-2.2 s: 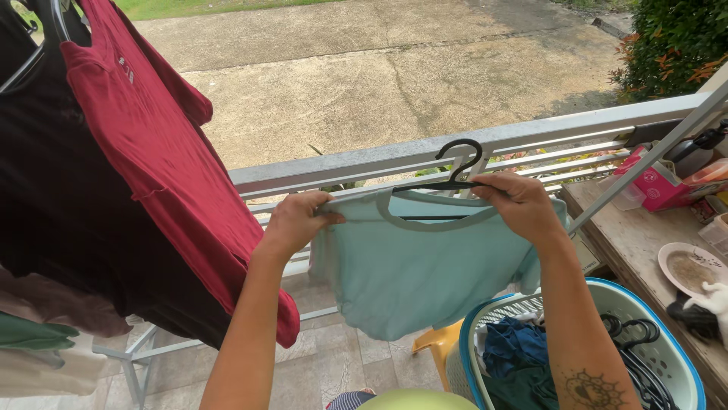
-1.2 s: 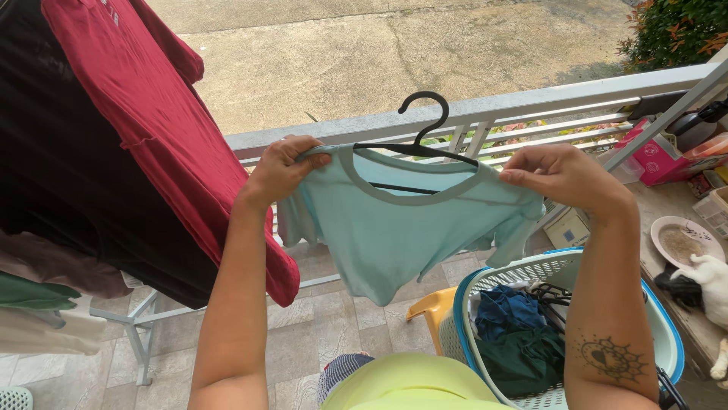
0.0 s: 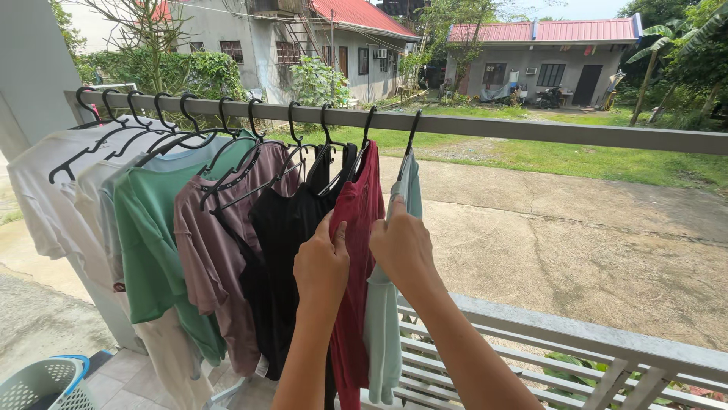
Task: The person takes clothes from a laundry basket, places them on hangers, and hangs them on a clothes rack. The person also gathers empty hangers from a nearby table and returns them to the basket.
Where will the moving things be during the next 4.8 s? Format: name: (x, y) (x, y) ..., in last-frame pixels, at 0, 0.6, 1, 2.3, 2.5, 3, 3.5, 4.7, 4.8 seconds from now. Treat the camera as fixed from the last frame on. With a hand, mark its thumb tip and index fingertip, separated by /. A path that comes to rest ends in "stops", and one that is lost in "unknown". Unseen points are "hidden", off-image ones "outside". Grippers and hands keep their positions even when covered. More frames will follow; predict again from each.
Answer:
light blue t-shirt: (387, 296) (386, 253) (379, 306) stops
black plastic hanger: (407, 154) (390, 145) hidden hidden hidden hidden hidden hidden hidden
left hand: (344, 222)/(331, 211) (371, 283)/(347, 264) outside outside outside outside outside outside outside
right hand: (385, 220)/(403, 197) (386, 298)/(412, 258) outside outside outside outside outside outside outside

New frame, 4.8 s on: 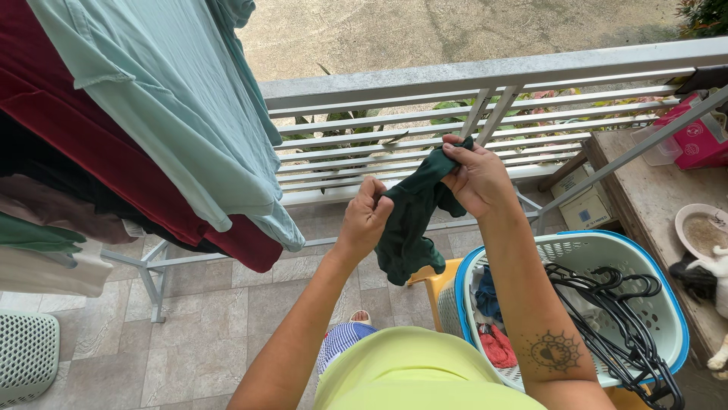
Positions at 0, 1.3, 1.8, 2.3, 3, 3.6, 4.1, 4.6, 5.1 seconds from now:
dark green shirt: (415, 216) (405, 230) (401, 166) (382, 260) (434, 267) (421, 247) (399, 253) (367, 247) (374, 235)
black plastic hanger: hidden hidden hidden hidden (607, 307) (507, 240) (427, 207) (440, 155) (351, 179)
left hand: (396, 202)/(391, 195) (324, 197)/(335, 192) (314, 126)/(322, 109) (326, 248)/(340, 236) (401, 257)/(422, 246) (385, 231)/(407, 212) (403, 209)/(400, 197) (413, 172)/(413, 161) (342, 187)/(335, 183)
right hand: (449, 146)/(445, 139) (446, 190)/(442, 176) (507, 104)/(492, 83) (434, 311)/(431, 304) (611, 334)/(614, 330) (621, 317)/(617, 289) (514, 234)/(517, 218) (388, 206)/(394, 182) (467, 195)/(458, 184)

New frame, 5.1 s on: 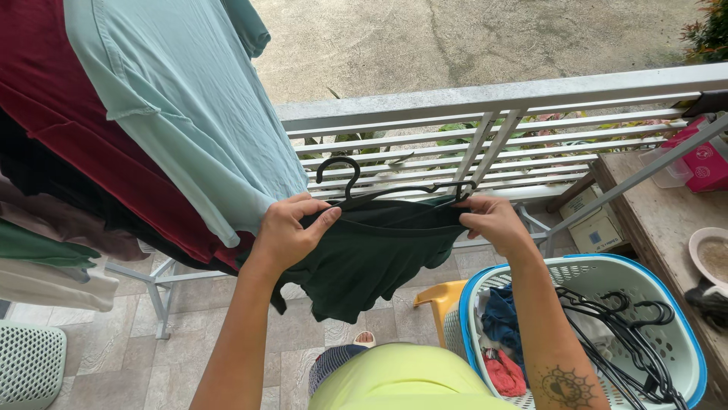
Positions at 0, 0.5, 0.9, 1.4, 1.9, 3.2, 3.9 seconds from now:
dark green shirt: (370, 256) (380, 251) (411, 220) (420, 234) (434, 244) (413, 249) (418, 245)
black plastic hanger: (349, 202) (375, 198) (427, 145) (507, 189) (467, 184) (413, 186) (387, 185)
left hand: (338, 211)/(332, 207) (362, 206)/(356, 200) (330, 197)/(292, 144) (270, 118)/(273, 125) (396, 167)/(397, 160) (360, 190)/(364, 176) (339, 191)/(342, 175)
right hand: (464, 217)/(455, 206) (448, 195)/(441, 172) (465, 156)/(460, 154) (540, 196)/(531, 184) (506, 199)/(498, 185) (516, 213)/(512, 206) (536, 250)/(545, 223)

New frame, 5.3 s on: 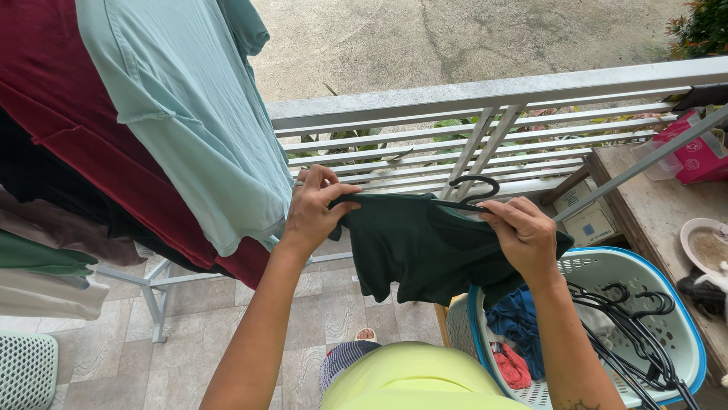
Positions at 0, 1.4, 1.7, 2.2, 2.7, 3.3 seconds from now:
dark green shirt: (427, 251) (425, 217) (383, 139) (226, 98) (216, 23) (216, 23)
black plastic hanger: (464, 205) (400, 130) outside outside outside hidden
left hand: (356, 208)/(356, 188) (349, 138)/(345, 120) (322, 71)/(282, 19) (77, 19)/outside (246, 130)/(184, 100) (482, 348)/(485, 324)
right hand: (483, 215)/(482, 202) (502, 199)/(504, 196) (427, 45)/(441, 49) (205, 10)/outside (284, 180)/(288, 117) (534, 351)/(544, 343)

